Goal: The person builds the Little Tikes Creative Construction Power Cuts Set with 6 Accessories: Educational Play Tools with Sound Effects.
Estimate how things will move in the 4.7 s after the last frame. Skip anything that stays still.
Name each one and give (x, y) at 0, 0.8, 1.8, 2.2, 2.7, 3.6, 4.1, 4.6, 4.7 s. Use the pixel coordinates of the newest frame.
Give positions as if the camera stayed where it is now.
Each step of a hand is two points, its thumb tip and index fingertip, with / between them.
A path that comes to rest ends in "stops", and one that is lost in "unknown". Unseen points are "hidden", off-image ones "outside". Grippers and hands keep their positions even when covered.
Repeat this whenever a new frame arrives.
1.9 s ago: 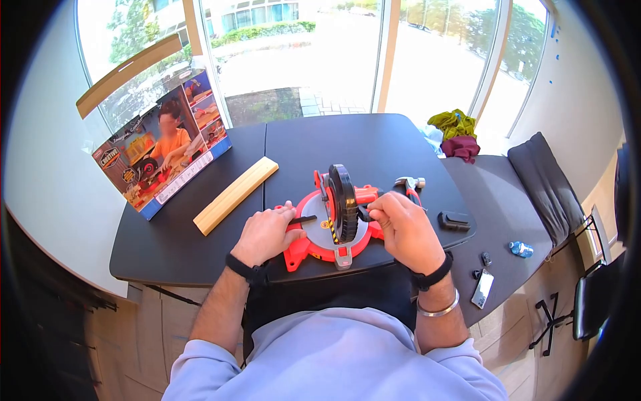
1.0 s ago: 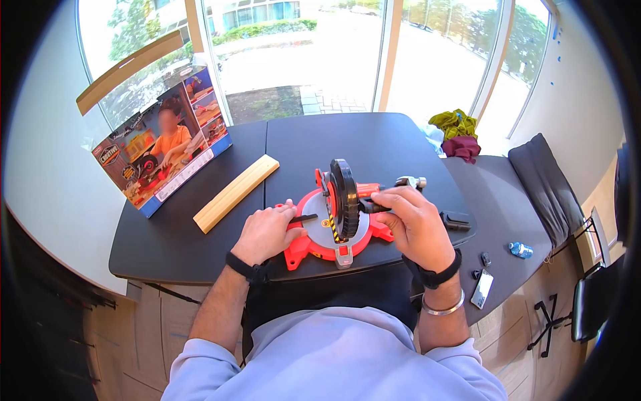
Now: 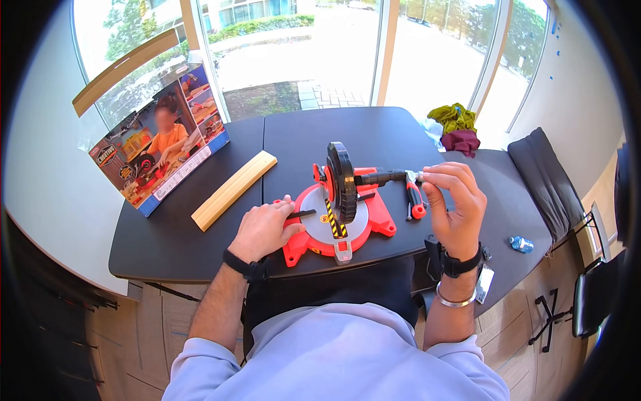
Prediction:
wood-look foam plank: (234, 189) (234, 189) (240, 140) (321, 164) (354, 220) (351, 229) (344, 231) (354, 212) (358, 210)
left hand: (301, 226)/(290, 206) (263, 201)/(251, 182) (229, 187)/(210, 161) (271, 211)/(255, 166) (310, 253)/(309, 215) (304, 265)/(304, 227) (295, 261)/(295, 228) (313, 245)/(312, 222) (314, 239)/(316, 215)
right hand: (425, 180)/(428, 175) (427, 179)/(430, 176) (417, 181)/(421, 178) (411, 192)/(452, 148) (419, 212)/(417, 180) (400, 241)/(406, 184) (431, 188)/(436, 166) (444, 168)/(454, 160) (445, 167)/(453, 164)

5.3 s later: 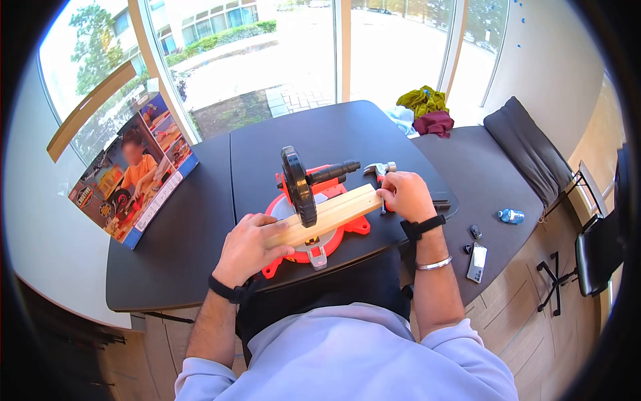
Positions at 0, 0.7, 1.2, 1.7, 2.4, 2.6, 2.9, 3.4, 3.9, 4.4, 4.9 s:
wood-look foam plank: (324, 218) (324, 217) (322, 217) (321, 217) (320, 218) (320, 218) (319, 218) (321, 217) (320, 217) (311, 222) (310, 222)
toy hammer with red and black handle: (382, 179) (382, 179) (382, 179) (382, 179) (382, 179) (382, 179) (382, 179) (382, 179) (379, 184) (381, 166) (289, 205)
small gray toy nail: (383, 209) (383, 209) (379, 201) (375, 193) (368, 197) (368, 198) (367, 199) (355, 203) stops
right hand: (381, 188)/(388, 186) (388, 201)/(391, 197) (381, 209)/(385, 203) (390, 183)/(387, 181) (374, 187)/(369, 187) (376, 187)/(372, 186) (373, 191)/(371, 190) (385, 193)/(392, 182) (400, 190)/(407, 181) (413, 173)/(411, 164) (400, 190)/(409, 189)

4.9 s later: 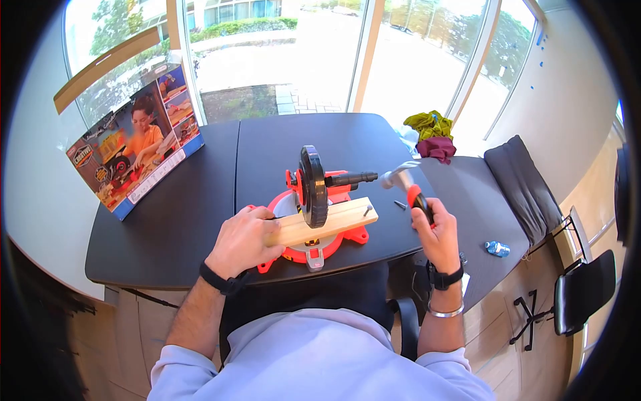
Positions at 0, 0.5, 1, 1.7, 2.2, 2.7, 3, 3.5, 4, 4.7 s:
toy hammer with red and black handle: (414, 195) (394, 215) (398, 209) (396, 214) (402, 210) (410, 207) (395, 214) (404, 210) (391, 210) (381, 217)
right hand: (411, 206)/(418, 206) (398, 225)/(408, 219) (399, 223)/(409, 215) (393, 227)/(403, 219) (393, 223)/(403, 215) (394, 221)/(405, 208) (388, 225)/(399, 214) (401, 220)/(410, 209) (391, 223)/(399, 207) (379, 229)/(389, 216)

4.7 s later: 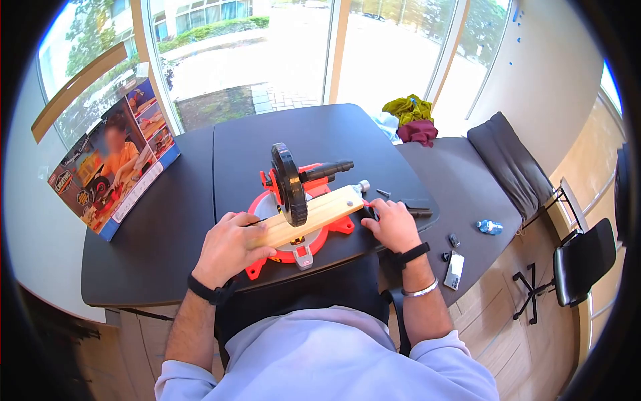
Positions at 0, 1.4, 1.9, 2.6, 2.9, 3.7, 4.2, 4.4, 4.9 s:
small gray toy nail: (384, 193) (362, 187) hidden hidden hidden (348, 191) (347, 194) (346, 193) hidden
right hand: (367, 219)/(376, 205) (363, 184)/(362, 181) (345, 166)/(345, 160) (349, 162)/(344, 153) (358, 171)/(358, 165) (351, 183)/(354, 181) (347, 185)/(353, 184) stops

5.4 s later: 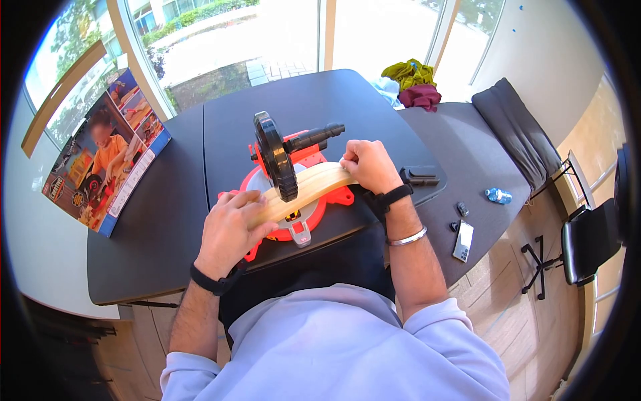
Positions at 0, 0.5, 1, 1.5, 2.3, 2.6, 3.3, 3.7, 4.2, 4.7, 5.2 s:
wood-look foam plank: (302, 188) (301, 188) (306, 188) (299, 193) (292, 197) stops
toy hammer with red and black handle: (371, 180) (371, 180) (371, 180) (367, 170) (356, 163) (354, 163) (354, 169) (354, 167) (353, 165) (353, 165) (394, 137)
left hand: (273, 226)/(260, 199) (273, 227)/(261, 201) (270, 227)/(260, 200) (263, 227)/(252, 208) (260, 232)/(244, 221) (260, 231)/(245, 214) (260, 233)/(243, 222) (260, 232)/(243, 222) (258, 232)/(244, 221) (259, 233)/(244, 220) (257, 235)/(242, 226)

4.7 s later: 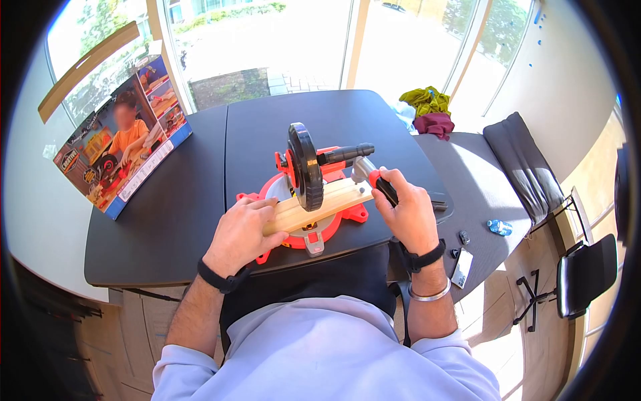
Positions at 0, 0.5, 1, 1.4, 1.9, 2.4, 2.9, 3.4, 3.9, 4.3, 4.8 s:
wood-look foam plank: (317, 206) (317, 204) (315, 204) (315, 205) (313, 206) (313, 204) (313, 206) (309, 199) (298, 206) stops
toy hammer with red and black handle: (378, 181) (419, 160) (428, 170) (393, 179) (390, 175) (374, 182) stops
left hand: (280, 234)/(267, 221) (278, 236)/(264, 225) (278, 235)/(264, 225) (277, 237)/(264, 223) (276, 236)/(266, 220) (275, 238)/(267, 218) (275, 238)/(271, 208) (269, 226)/(264, 202) (245, 219)/(234, 212) (266, 251)/(258, 237) (271, 256)/(260, 244)
right hand: (376, 189)/(382, 171) (403, 176)/(417, 150) (413, 187)/(434, 165) (388, 199)/(401, 175) (395, 187)/(399, 168) (383, 193)/(387, 181) (377, 174)/(385, 167) (375, 172)/(384, 171) (422, 164)/(429, 169) (452, 178)/(462, 185) (468, 181)/(475, 188)

